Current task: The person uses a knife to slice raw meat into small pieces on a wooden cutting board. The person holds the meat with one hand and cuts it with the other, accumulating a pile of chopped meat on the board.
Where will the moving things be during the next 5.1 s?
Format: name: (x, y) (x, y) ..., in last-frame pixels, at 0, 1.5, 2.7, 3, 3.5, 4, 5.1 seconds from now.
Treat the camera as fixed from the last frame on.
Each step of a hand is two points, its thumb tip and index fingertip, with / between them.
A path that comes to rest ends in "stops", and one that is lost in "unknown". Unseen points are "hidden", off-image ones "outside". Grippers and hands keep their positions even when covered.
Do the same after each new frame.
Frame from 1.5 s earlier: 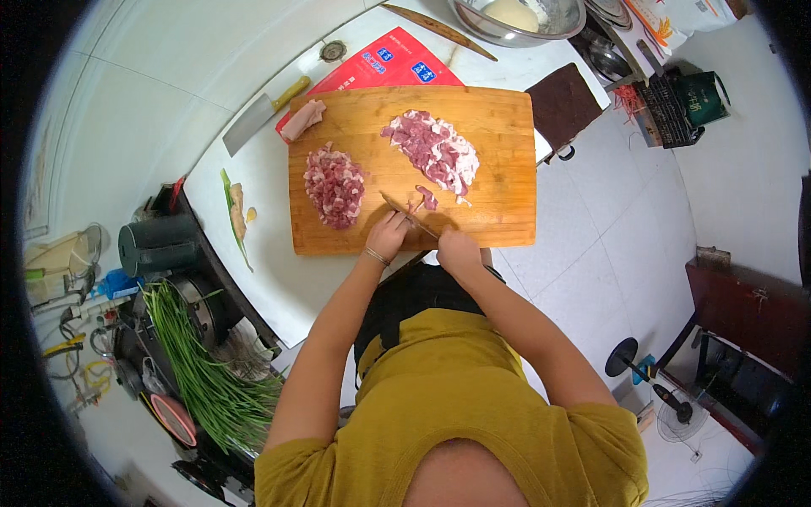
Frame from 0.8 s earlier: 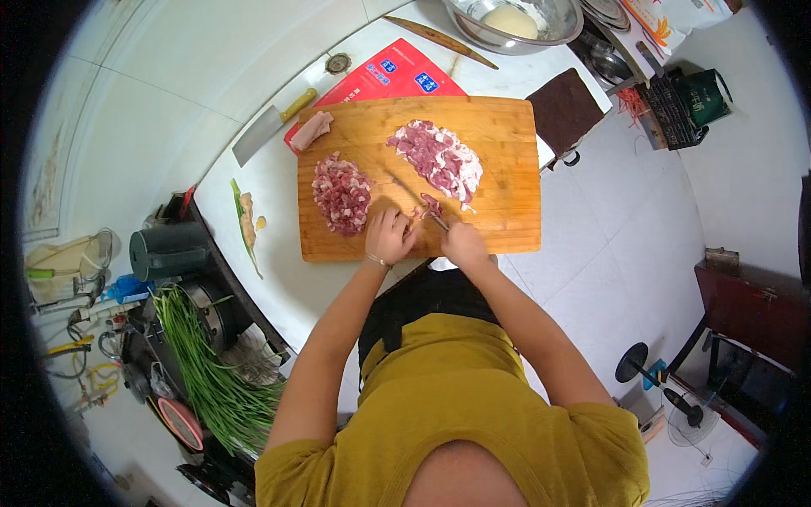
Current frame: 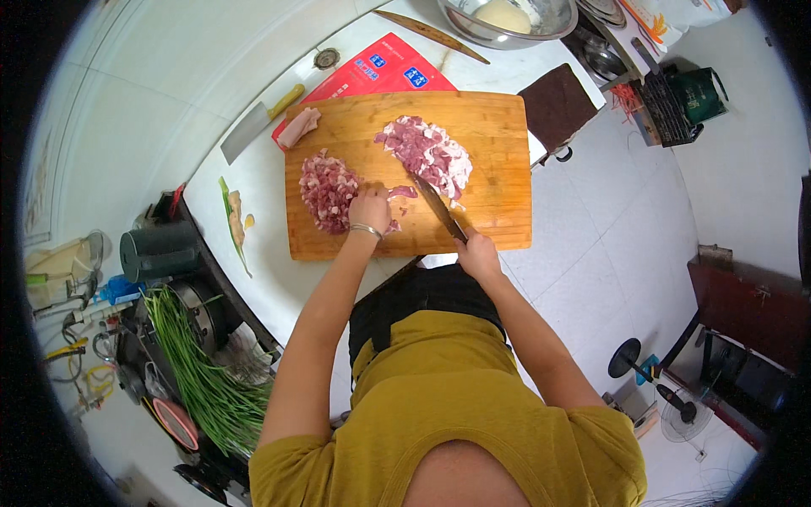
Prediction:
black-handled kitchen knife: (445, 217) (430, 206) (419, 205) (417, 216) (433, 212) (426, 217) (423, 218)
lean strip of raw pork: (402, 191) (404, 207) stops
left hand: (385, 202)/(382, 192) (410, 226)/(414, 215) (409, 226)/(413, 217) (411, 228)/(412, 219) (414, 220)/(416, 209) (411, 221)/(412, 215) (412, 224)/(414, 217)
right hand: (456, 241)/(465, 239) (455, 234)/(459, 230) (443, 231)/(447, 228) (438, 239)/(443, 235) (455, 234)/(458, 226) (451, 237)/(455, 233) (448, 236)/(451, 232)

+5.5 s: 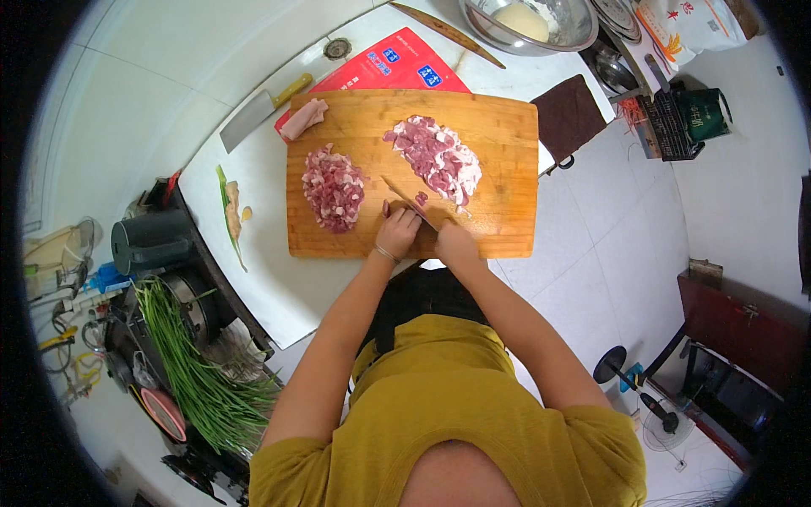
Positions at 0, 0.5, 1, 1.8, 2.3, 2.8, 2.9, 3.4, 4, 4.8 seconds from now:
black-handled kitchen knife: (422, 215) (438, 210) (430, 220) (420, 207) (408, 204) (423, 221) (426, 217) (424, 221) (424, 205) (425, 214)
left hand: (414, 226)/(416, 218) (417, 215)/(416, 207) (417, 225)/(420, 217) (410, 225)/(414, 216) (408, 225)/(410, 218) (396, 223)/(392, 209) (406, 225)/(403, 210) (414, 225)/(419, 216) stops
right hand: (443, 242)/(447, 236) (454, 231)/(460, 227) (452, 242)/(457, 240) (441, 232)/(446, 229) (429, 231)/(432, 226) (444, 245)/(449, 243) (445, 240)/(450, 239) (445, 242)/(450, 238) (447, 233)/(451, 230) (445, 237)/(448, 232)

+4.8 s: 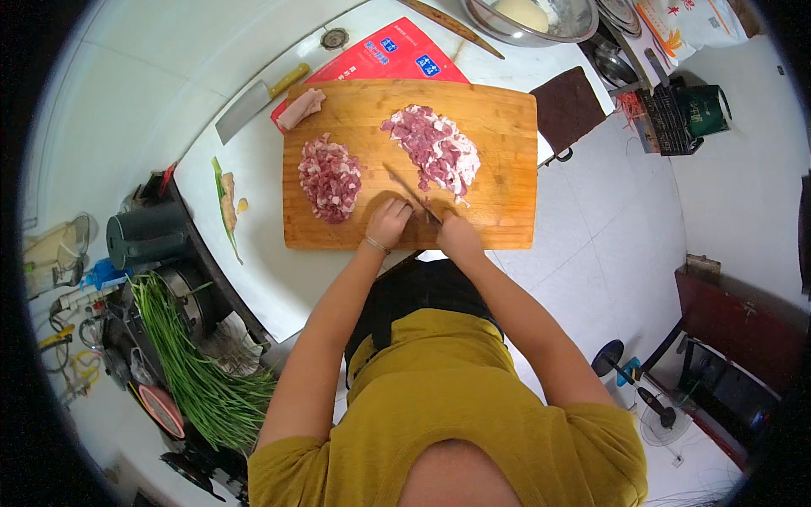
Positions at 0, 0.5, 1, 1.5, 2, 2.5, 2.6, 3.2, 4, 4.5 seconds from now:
black-handled kitchen knife: (422, 204) (416, 210) (404, 195) (410, 210) (428, 204) (417, 205) (424, 215) (423, 211) (418, 201) (420, 215)
lean strip of raw pork: (412, 203) (410, 210) (408, 206) (398, 215) (417, 204) (415, 199) stops
left hand: (406, 216)/(410, 209) (404, 215)/(407, 209) (404, 213)/(406, 208) (392, 227)/(392, 215) (418, 216)/(413, 205) (407, 215)/(410, 208) stops
right hand: (443, 227)/(446, 222) (440, 232)/(443, 230) (423, 221)/(426, 217) (427, 232)/(435, 230) (444, 225)/(450, 225) (440, 234)/(443, 231) (444, 240)/(447, 237) (442, 238)/(446, 235) (437, 226)/(441, 223) (442, 238)/(444, 236)

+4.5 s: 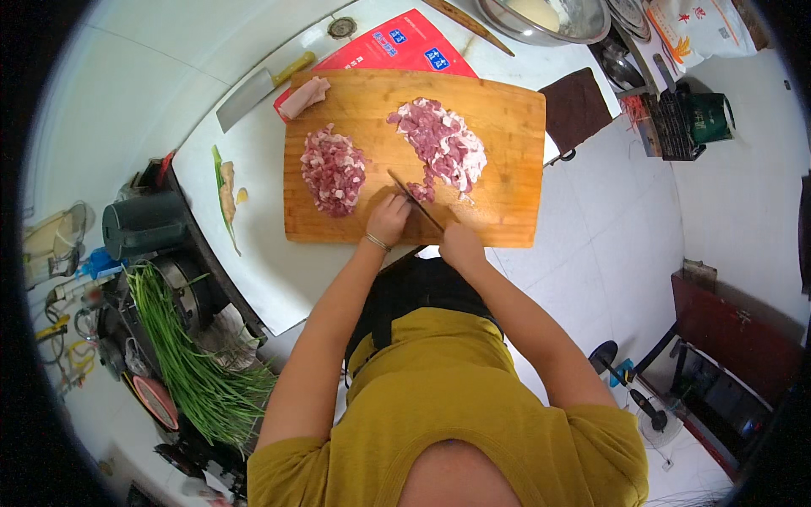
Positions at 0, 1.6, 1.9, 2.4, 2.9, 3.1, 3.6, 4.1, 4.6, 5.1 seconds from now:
black-handled kitchen knife: (423, 210) (420, 214) (420, 211) (414, 202) (407, 200) (407, 200) (402, 188) (460, 200) (440, 195) (426, 214)
lean strip of raw pork: (416, 194) (415, 196) (417, 194) (417, 192) (419, 191) (419, 191) (419, 190) (435, 182) (389, 209) (335, 173)
left hand: (406, 213)/(409, 206) (404, 215)/(410, 203) (404, 214)/(409, 204) (401, 219)/(406, 208) (400, 217)/(406, 206) (404, 217)/(408, 206) (392, 210)/(396, 204) (438, 185)/(432, 172) (397, 222)/(398, 214) (347, 178)/(347, 167)
right hand: (445, 235)/(447, 233) (443, 239)/(446, 234) (447, 240)/(449, 234) (436, 227)/(440, 221) (432, 227)/(434, 224) (432, 228)/(433, 225) (421, 216)/(426, 209) (465, 226)/(472, 219) (449, 221)/(457, 217) (456, 220)/(457, 215)

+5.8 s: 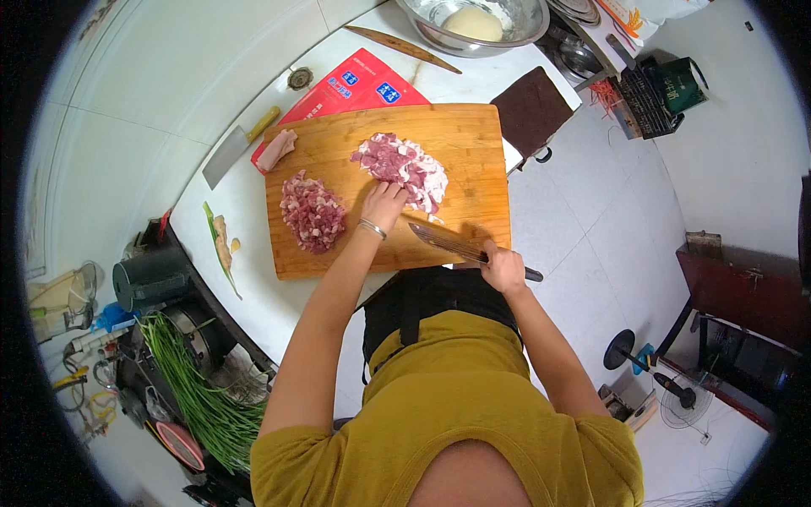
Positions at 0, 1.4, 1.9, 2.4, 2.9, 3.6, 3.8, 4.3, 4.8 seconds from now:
black-handled kitchen knife: (463, 250) (439, 208) (407, 222) (423, 221) (399, 215) (423, 230) (423, 230) (427, 223) (398, 230)
fatty strip of raw pork: (405, 193) (384, 214) (391, 218) (397, 215) (395, 216) (396, 224) (390, 227) stops
left hand: (400, 205)/(404, 196) (371, 248)/(370, 236) (393, 234)/(395, 225) (401, 231)/(401, 221) (396, 230)/(397, 222) (396, 243)/(402, 229) (393, 245)/(396, 231) (387, 228)/(390, 217) (390, 242)/(393, 232)
right hand: (487, 264)/(487, 249) (459, 227)/(464, 223) (430, 231)/(433, 226) (444, 239)/(449, 233) (425, 234)/(428, 228) (450, 250)/(452, 245) (451, 252)/(453, 249) (445, 241)/(452, 240) (423, 247)/(426, 243)

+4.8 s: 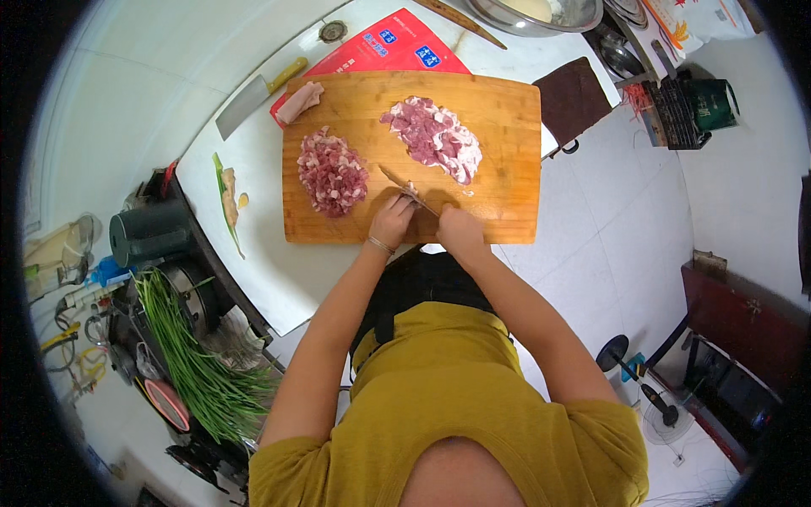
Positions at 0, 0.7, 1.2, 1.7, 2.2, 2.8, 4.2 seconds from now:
black-handled kitchen knife: (421, 203) (423, 204) (432, 199) (429, 213) (431, 177) (434, 209) (433, 212)
right hand: (445, 223)/(449, 220) (449, 226)/(453, 223) (454, 222)/(457, 219) (454, 239)/(457, 237) (453, 205)/(457, 199) (460, 238)/(462, 229) (457, 235)/(460, 233)

